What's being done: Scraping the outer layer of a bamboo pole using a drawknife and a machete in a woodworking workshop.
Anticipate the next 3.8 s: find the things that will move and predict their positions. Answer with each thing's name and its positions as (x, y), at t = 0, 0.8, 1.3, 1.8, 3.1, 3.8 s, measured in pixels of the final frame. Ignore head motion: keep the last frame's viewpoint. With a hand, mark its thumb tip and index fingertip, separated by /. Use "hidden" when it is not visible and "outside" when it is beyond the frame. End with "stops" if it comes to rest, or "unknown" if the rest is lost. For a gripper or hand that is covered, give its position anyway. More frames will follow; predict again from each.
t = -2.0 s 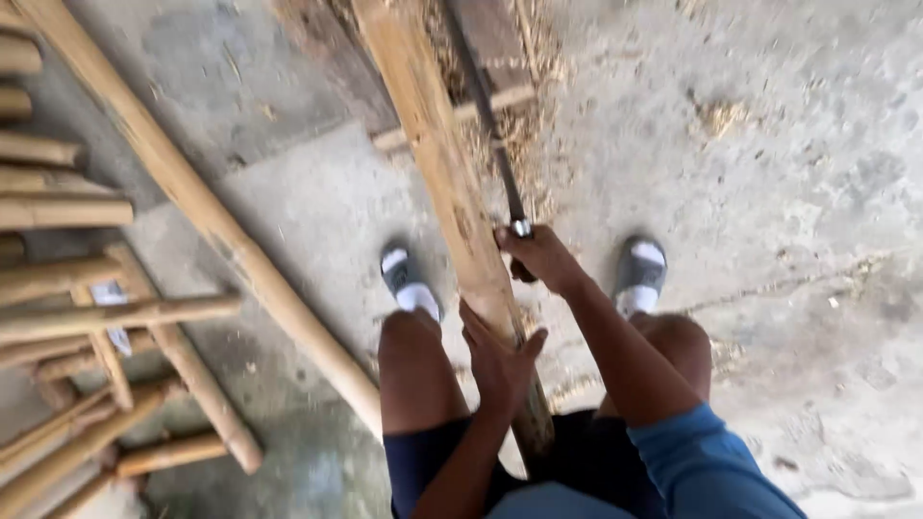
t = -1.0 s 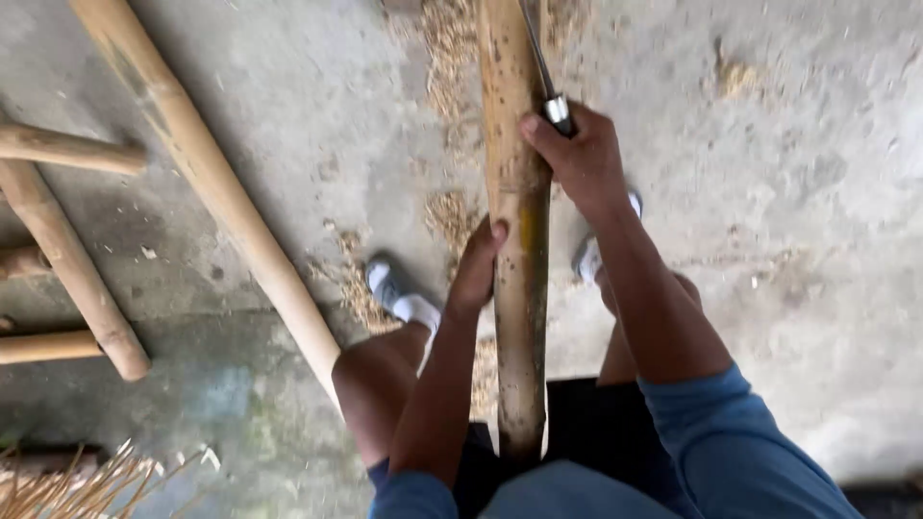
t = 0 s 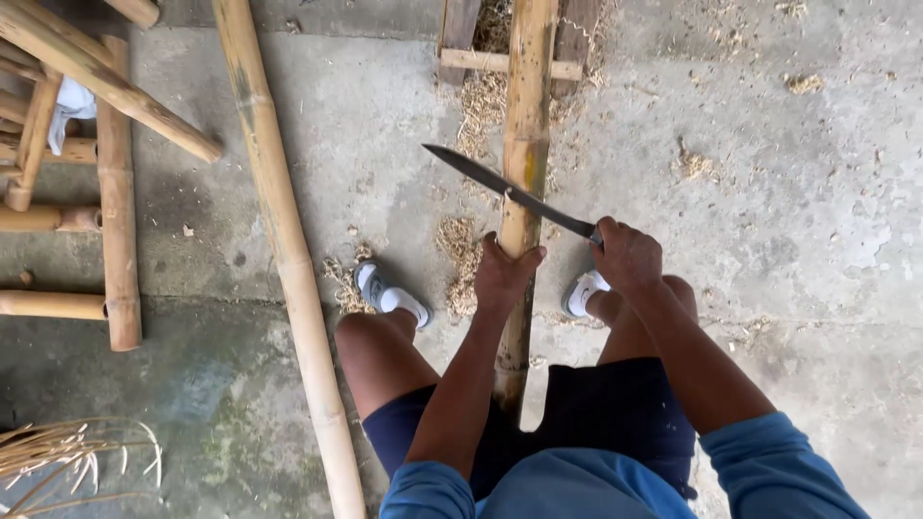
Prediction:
machete with black handle: (531, 203) (517, 255) (504, 227) (504, 66) (513, 81) (507, 105)
left hand: (543, 251)/(493, 237) (454, 263)/(441, 233) (435, 207)/(428, 225) (421, 55)/(417, 72) (424, 71)/(420, 92) (420, 84)/(412, 111)
right hand: (594, 244)/(606, 235) (597, 267)/(602, 260) (573, 209)/(588, 211) (583, 71)/(596, 76) (600, 74)/(595, 70) (583, 100)/(588, 101)

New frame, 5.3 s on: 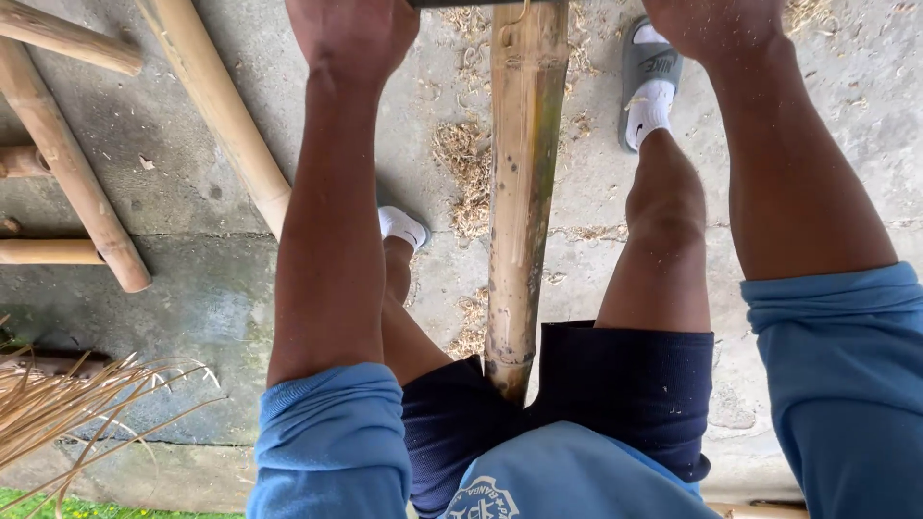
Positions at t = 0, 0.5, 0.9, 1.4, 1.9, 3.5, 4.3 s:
machete with black handle: hidden (515, 257) (522, 205) (525, 127) (521, 12) (526, 78) hidden

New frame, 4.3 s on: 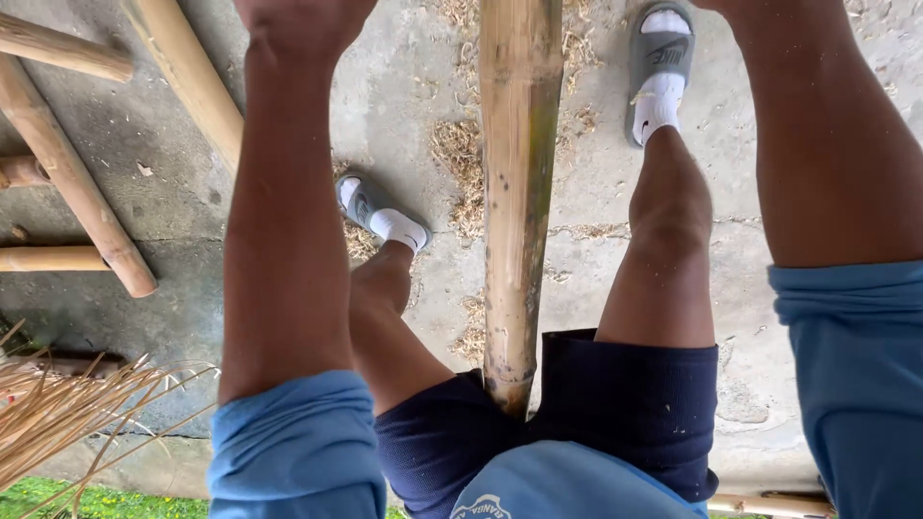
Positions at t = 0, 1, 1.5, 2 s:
machete with black handle: hidden hidden outside (540, 274)
left hand: (362, 11)/(369, 32) outside outside (442, 262)/(441, 271)

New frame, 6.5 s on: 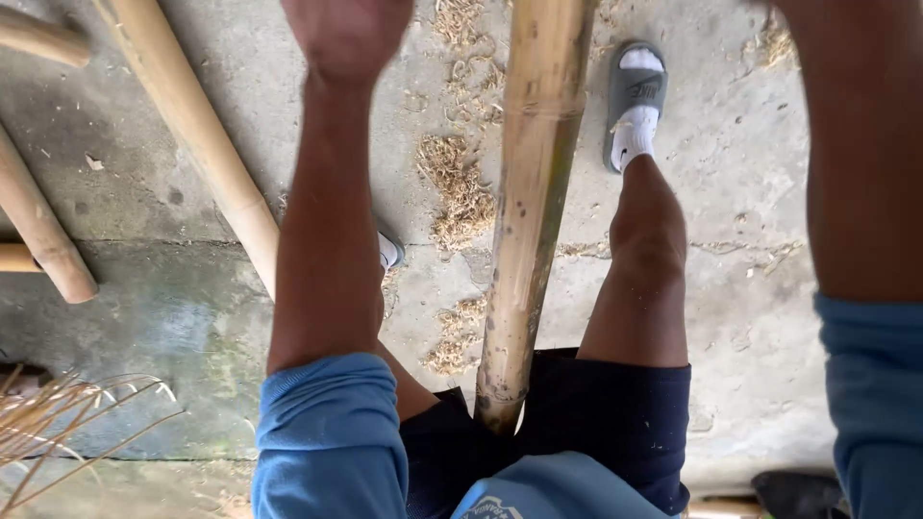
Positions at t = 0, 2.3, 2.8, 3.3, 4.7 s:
machete with black handle: hidden (551, 36) outside outside outside
left hand: outside/(404, 35) (426, 15)/(418, 57) unknown
right hand: (696, 46)/(730, 55) (680, 18)/(708, 27) unknown

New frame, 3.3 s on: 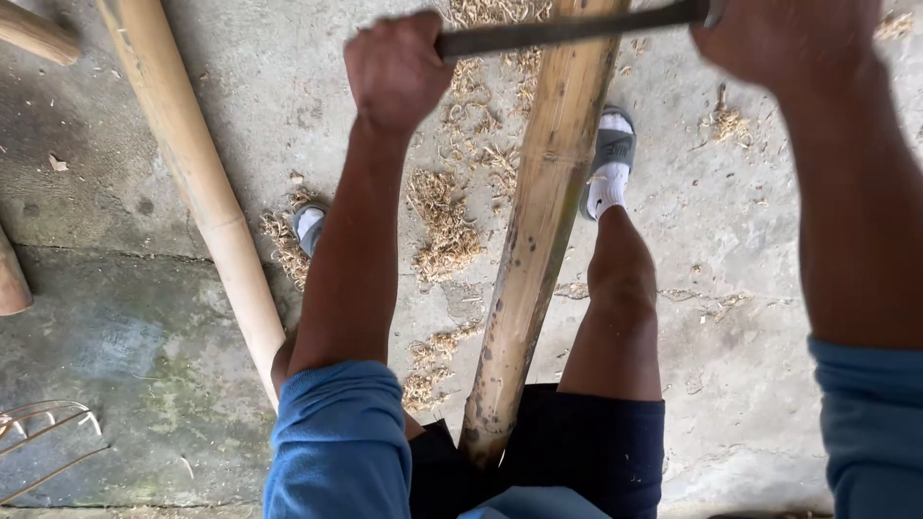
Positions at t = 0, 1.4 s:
machete with black handle: (577, 29) (491, 19)

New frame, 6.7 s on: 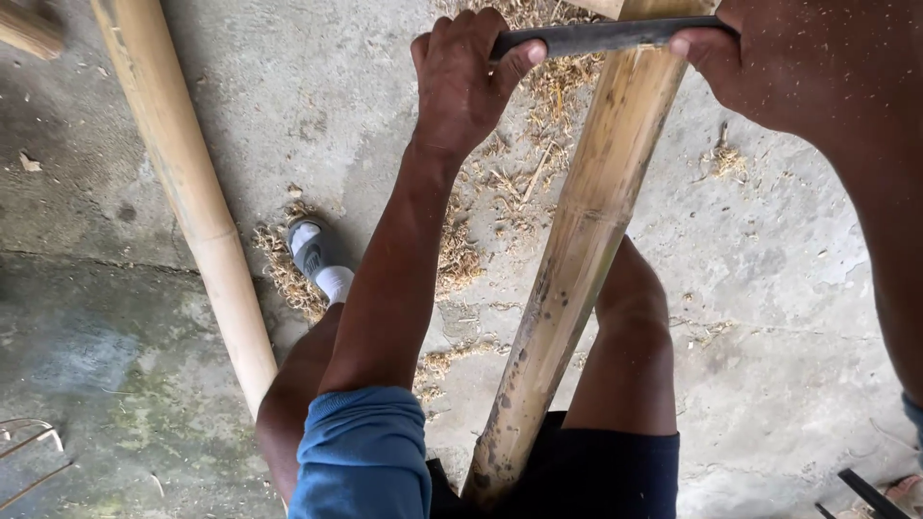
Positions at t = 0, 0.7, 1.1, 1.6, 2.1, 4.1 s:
machete with black handle: (627, 35) (617, 158) (611, 227) (626, 166) (643, 97) hidden
right hand: (687, 30)/(712, 22) (689, 100)/(748, 111) (641, 228)/(686, 242) unknown

